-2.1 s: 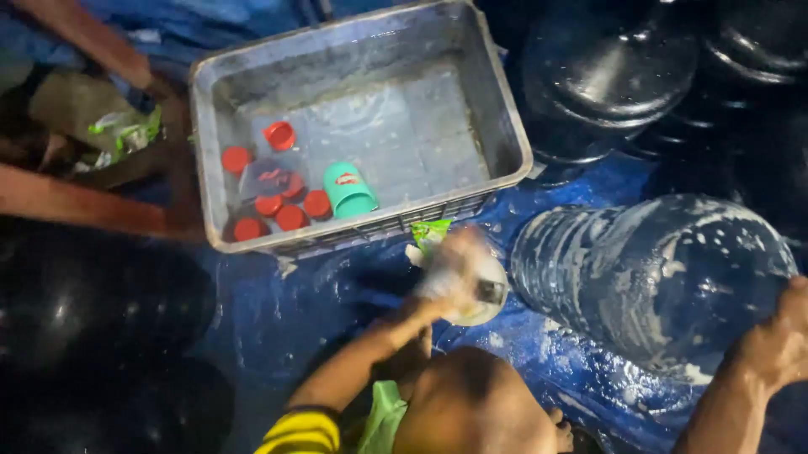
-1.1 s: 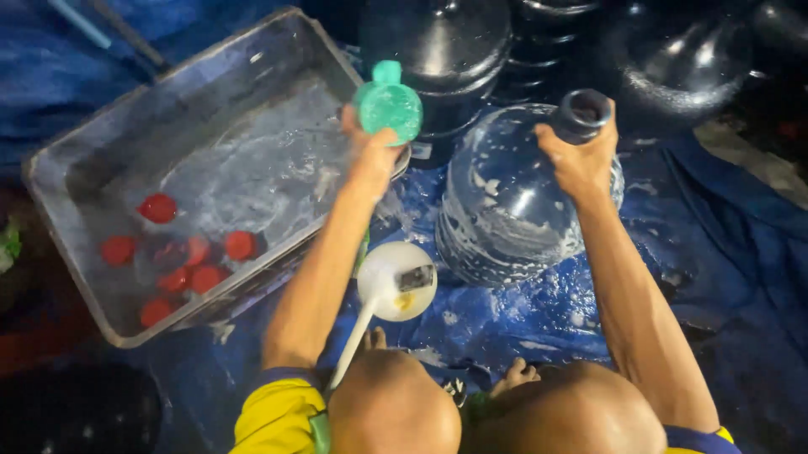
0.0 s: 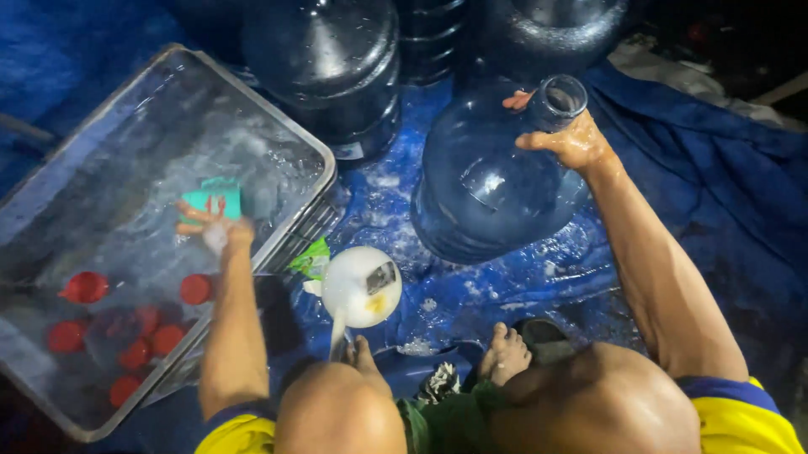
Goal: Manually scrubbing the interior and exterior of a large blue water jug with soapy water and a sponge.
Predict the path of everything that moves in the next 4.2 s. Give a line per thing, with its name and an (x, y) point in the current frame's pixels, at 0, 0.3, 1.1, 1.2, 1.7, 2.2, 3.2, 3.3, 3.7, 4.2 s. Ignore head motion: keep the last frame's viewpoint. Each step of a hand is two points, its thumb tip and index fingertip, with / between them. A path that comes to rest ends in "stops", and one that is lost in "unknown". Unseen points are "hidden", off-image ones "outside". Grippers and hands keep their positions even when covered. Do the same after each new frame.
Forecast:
large blue water jug: (499, 177) (507, 177) (454, 174) (454, 172) (500, 182) (566, 189) (471, 185) (469, 187) (503, 187) (493, 174)
green plastic mug: (215, 202) (260, 206) (381, 44) (388, 41) (372, 55) (251, 206) (411, 56) (428, 60) (325, 84) (169, 240)
left hand: (228, 210)/(223, 192) (262, 224)/(265, 222) (401, 85)/(318, 15) (412, 80)/(324, 8) (344, 56)/(312, 40) (258, 220)/(227, 201) (417, 77)/(367, 16) (440, 80)/(392, 19) (363, 110)/(276, 70) (360, 272)/(364, 260)
right hand: (514, 146)/(516, 107) (510, 155)/(515, 116) (416, 139)/(440, 99) (414, 140)/(438, 82) (514, 117)/(545, 78) (669, 105)/(673, 91) (434, 137)/(453, 92) (432, 134)/(454, 81) (513, 107)/(541, 80) (516, 126)/(577, 105)

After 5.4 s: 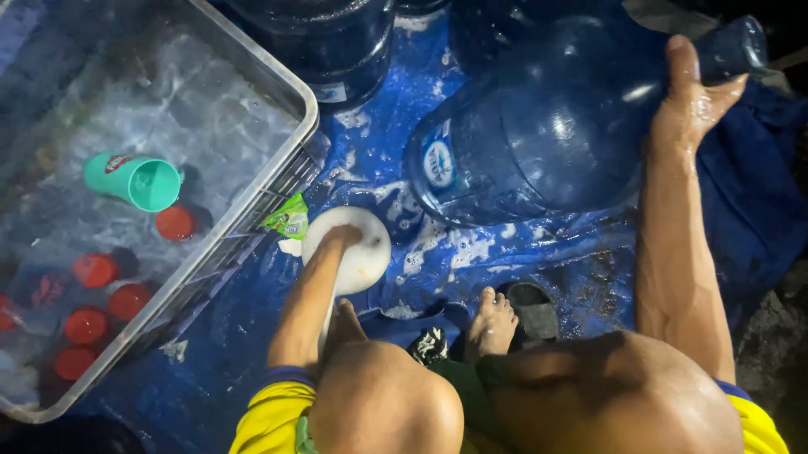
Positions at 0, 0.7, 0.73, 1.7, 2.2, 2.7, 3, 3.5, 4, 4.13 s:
large blue water jug: (555, 126) (554, 125) (554, 126) (570, 129) (526, 166) (512, 184) (517, 180) (501, 168) (484, 169) (493, 177)
dark scouring sponge: hidden hidden hidden (370, 255) (350, 256) (414, 184) (448, 156) (455, 230) (474, 235) (423, 173)
left hand: (352, 254)/(341, 231) (348, 260)/(337, 244) (349, 259)/(338, 244) (360, 245)/(346, 245) (362, 249)/(342, 249) (418, 189)/(400, 172) (451, 168)/(451, 171) (448, 239)/(452, 240) (439, 220)/(437, 228) (438, 193)/(449, 180)
right hand: (679, 41)/(725, 30) (685, 44)/(728, 42) (685, 43)/(724, 43) (704, 50)/(732, 56) (557, 124)/(594, 100) (506, 147)/(559, 120) (509, 154)/(569, 119) (516, 147)/(562, 117) (511, 127)/(554, 113) (507, 142)/(548, 120)

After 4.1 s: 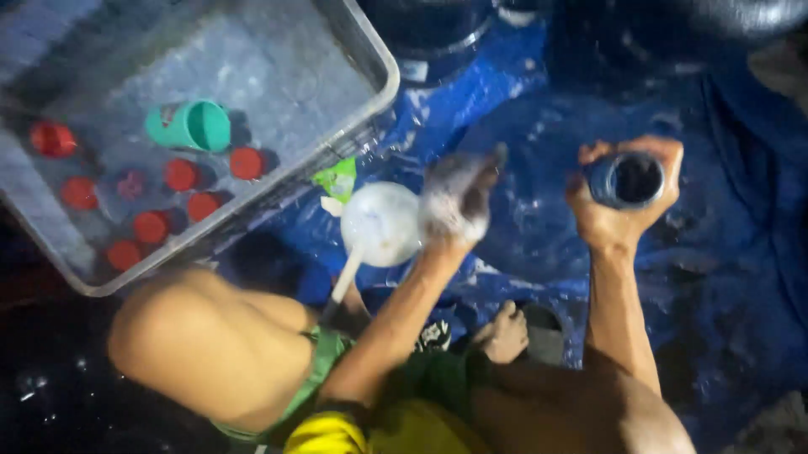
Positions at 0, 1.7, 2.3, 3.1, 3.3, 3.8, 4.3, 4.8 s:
large blue water jug: (553, 189) (593, 173) (585, 169) (580, 173) (584, 181) (575, 162) (562, 167) (594, 147)
dark scouring sponge: (486, 168) (512, 222) (496, 181) (495, 180) (497, 135) (536, 233) (497, 196) (520, 229)
left hand: (494, 190)/(509, 181) (508, 229)/(513, 205) (514, 168)/(509, 159) (501, 171)/(512, 156) (502, 152)/(504, 143) (537, 255)/(546, 232) (489, 217)/(501, 193) (503, 252)/(515, 239)
right hand: (578, 160)/(626, 149) (574, 166)/(614, 131) (572, 165)/(615, 128) (563, 170)/(604, 131) (566, 166)/(611, 129) (572, 143)/(619, 118) (570, 147)/(616, 115) (588, 140)/(631, 106)

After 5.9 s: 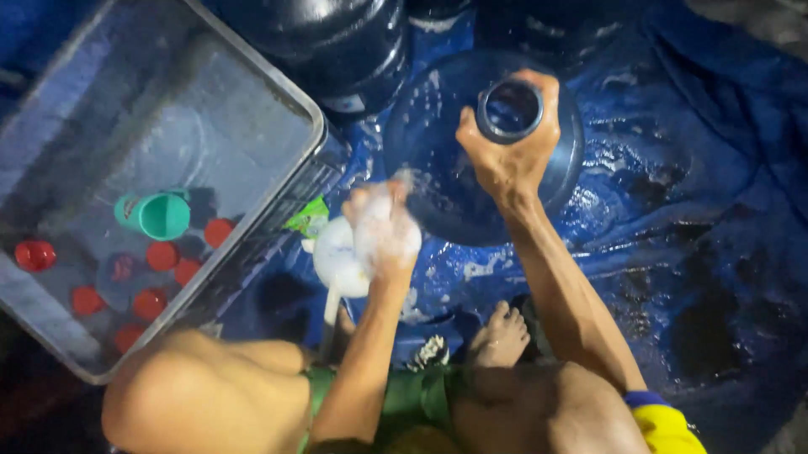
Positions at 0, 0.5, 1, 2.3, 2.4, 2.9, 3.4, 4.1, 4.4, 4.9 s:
large blue water jug: (482, 146) (476, 155) (470, 155) (531, 171) (516, 164) (509, 152) (510, 151) (503, 141) (500, 147) (486, 139)
dark scouring sponge: (399, 187) (427, 207) (461, 238) (491, 228) (470, 209) (442, 158) (452, 197) (442, 187) (496, 267) (502, 255)
left hand: (409, 211)/(400, 208) (435, 245)/(433, 219) (463, 258)/(471, 240) (489, 236)/(494, 232) (472, 230)/(483, 213) (439, 185)/(440, 180) (447, 216)/(448, 212) (422, 195)/(434, 184) (428, 196)/(426, 186) (503, 269)/(513, 247)
right hand: (466, 115)/(510, 89) (465, 119)/(507, 89) (460, 121)/(504, 86) (586, 125)/(625, 110) (554, 115)/(590, 93) (494, 121)/(515, 89) (495, 124)/(514, 94) (500, 113)/(527, 82) (497, 114)/(526, 77) (492, 110)/(521, 72)

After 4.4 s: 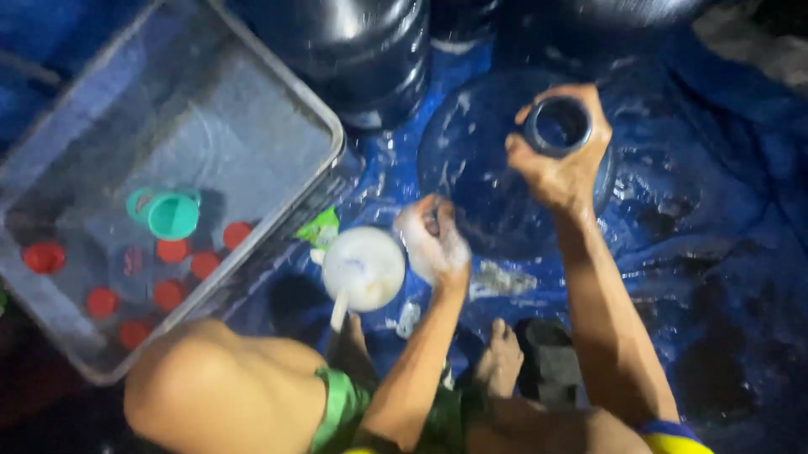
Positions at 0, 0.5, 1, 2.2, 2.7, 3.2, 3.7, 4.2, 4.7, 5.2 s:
large blue water jug: (515, 161) (501, 153) (548, 152) (606, 259) (596, 255) (589, 245) (594, 241) (589, 243) (591, 245) (601, 259)
dark scouring sponge: (502, 280) (507, 266) (474, 261) (482, 205) (546, 246) (547, 249) (459, 211) (480, 223) (568, 251) (475, 210)
left hand: (439, 204)/(437, 195) (507, 280)/(519, 259) (481, 276)/(477, 267) (478, 216)/(476, 209) (529, 247)/(522, 255) (517, 275)/(513, 262) (475, 225)/(481, 228) (484, 252)/(488, 226) (537, 271)/(549, 249) (487, 209)/(477, 221)
right hand: (514, 129)/(546, 95) (509, 125)/(541, 90) (647, 105)/(687, 77) outside outside outside outside outside outside outside/(806, 289)

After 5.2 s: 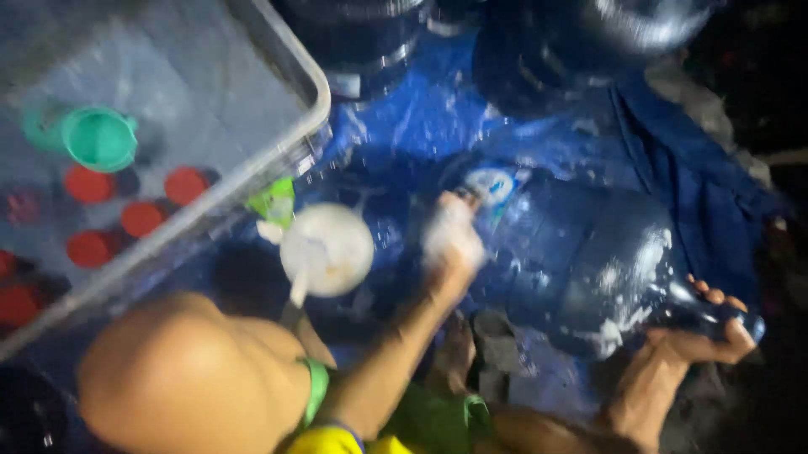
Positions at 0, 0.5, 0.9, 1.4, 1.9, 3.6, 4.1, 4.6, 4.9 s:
large blue water jug: (568, 259) (553, 243) (550, 236) (548, 238) (541, 231) (547, 216) (542, 216) (538, 224) (537, 216)
dark scouring sponge: (465, 199) (530, 219) (464, 187) (532, 194) (544, 193) (566, 164) (555, 238) (552, 176) (542, 184)
left hand: (483, 201)/(469, 212) (502, 241)/(520, 232) (473, 231)/(469, 201) (527, 197)/(539, 198) (528, 215)/(526, 201) (543, 163)/(570, 164) (577, 234)/(560, 275) (531, 213)/(568, 178) (547, 207)/(531, 181)
right hand: (734, 311)/(731, 297) (733, 300)/(727, 286) (732, 283)/(729, 268) (722, 273)/(725, 257) (722, 255)/(721, 242) (716, 247)/(721, 237) (712, 245)/(716, 230) (709, 253)/(715, 242) (716, 242)/(720, 233)

